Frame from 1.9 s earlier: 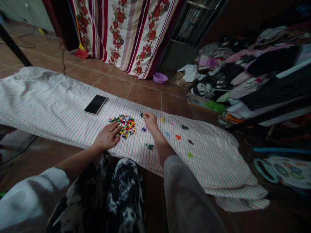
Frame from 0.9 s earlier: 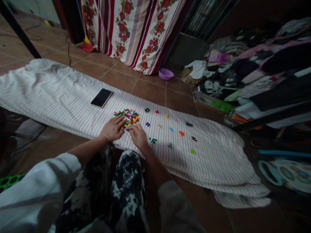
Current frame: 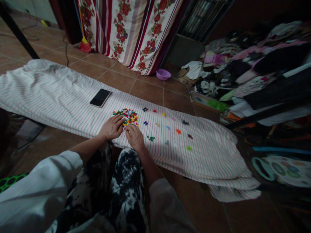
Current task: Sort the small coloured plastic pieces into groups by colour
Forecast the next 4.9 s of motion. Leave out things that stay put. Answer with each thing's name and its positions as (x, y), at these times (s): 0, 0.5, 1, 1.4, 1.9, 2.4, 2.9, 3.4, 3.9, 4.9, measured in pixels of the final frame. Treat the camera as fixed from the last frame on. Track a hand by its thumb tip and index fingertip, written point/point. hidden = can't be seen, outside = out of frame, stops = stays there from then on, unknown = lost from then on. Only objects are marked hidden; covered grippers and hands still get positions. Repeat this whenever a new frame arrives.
small black plastic piece: hidden hidden hidden (133, 121) (142, 113) (146, 110) (146, 110) hidden hidden hidden
right hand: (127, 131)/(124, 131) (128, 130)/(123, 128) (128, 128)/(126, 127) (134, 123)/(131, 120) (144, 115)/(140, 112) (148, 111)/(146, 107) (148, 111)/(145, 108) (133, 120)/(130, 118) (124, 130)/(124, 129) (128, 129)/(125, 126)

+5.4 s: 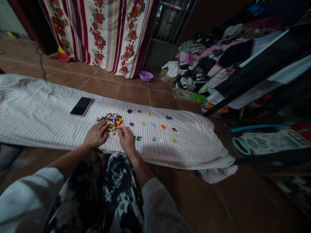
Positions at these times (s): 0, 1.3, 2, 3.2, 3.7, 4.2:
small brown plastic piece: (118, 128) (176, 130) hidden hidden hidden hidden
left hand: (107, 132)/(111, 125) (108, 133)/(110, 125) (108, 133)/(110, 125) (130, 161)/(134, 150) (131, 151)/(136, 144) (128, 130)/(126, 135)
right hand: (119, 129)/(117, 128) (179, 131)/(176, 127) (139, 131)/(135, 128) (111, 148)/(104, 151) unknown

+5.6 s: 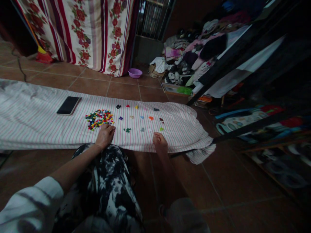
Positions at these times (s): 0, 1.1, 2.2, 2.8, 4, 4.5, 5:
left hand: (114, 130)/(115, 130) (115, 130)/(115, 131) (115, 129)/(116, 131) (106, 126)/(110, 125) outside (123, 174)/(124, 183) (88, 129)/(88, 123)
right hand: (155, 136)/(153, 134) (160, 130)/(159, 126) (166, 126)/(161, 123) (145, 137)/(141, 135) (176, 86)/(177, 81) (142, 96)/(144, 93) (112, 130)/(111, 126)

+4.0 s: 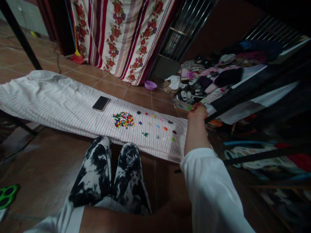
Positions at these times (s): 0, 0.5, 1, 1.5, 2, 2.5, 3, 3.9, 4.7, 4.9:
small white plastic piece: hidden hidden hidden (131, 130) (151, 132) (165, 137) (164, 138) (163, 137) hidden hidden
left hand: outside/(220, 227) (151, 166)/(150, 174) (115, 125)/(116, 121) (112, 120)/(112, 120) stops
right hand: (197, 107)/(199, 103) (168, 109)/(169, 106) (133, 131)/(132, 127) (132, 132)/(130, 130) (152, 135)/(149, 132) (166, 138)/(164, 137) (163, 139)/(163, 136) (163, 138)/(163, 136) (144, 128)/(140, 126) (138, 127)/(135, 124)

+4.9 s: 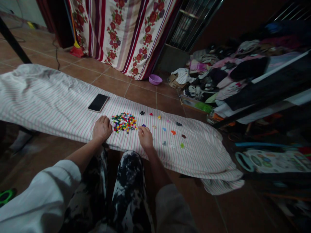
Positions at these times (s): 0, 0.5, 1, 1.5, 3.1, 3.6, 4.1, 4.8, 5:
small yellow plastic piece: hidden hidden (136, 126) (136, 126) hidden (161, 118) hidden hidden hidden

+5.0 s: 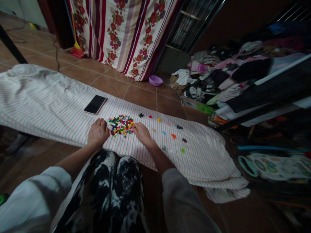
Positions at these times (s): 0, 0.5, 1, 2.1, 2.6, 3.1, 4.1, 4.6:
small yellow plastic piece: (133, 126) (134, 126) (141, 123) (160, 121) (160, 119) hidden hidden hidden
small red plastic piece: hidden hidden hidden hidden hidden hidden (131, 119) (141, 115)
right hand: (134, 129)/(131, 129) (136, 129)/(132, 127) (142, 124)/(139, 123) (161, 122)/(159, 118) (161, 121)/(158, 117) (138, 120)/(134, 120) (132, 121)/(130, 122) (143, 116)/(139, 115)

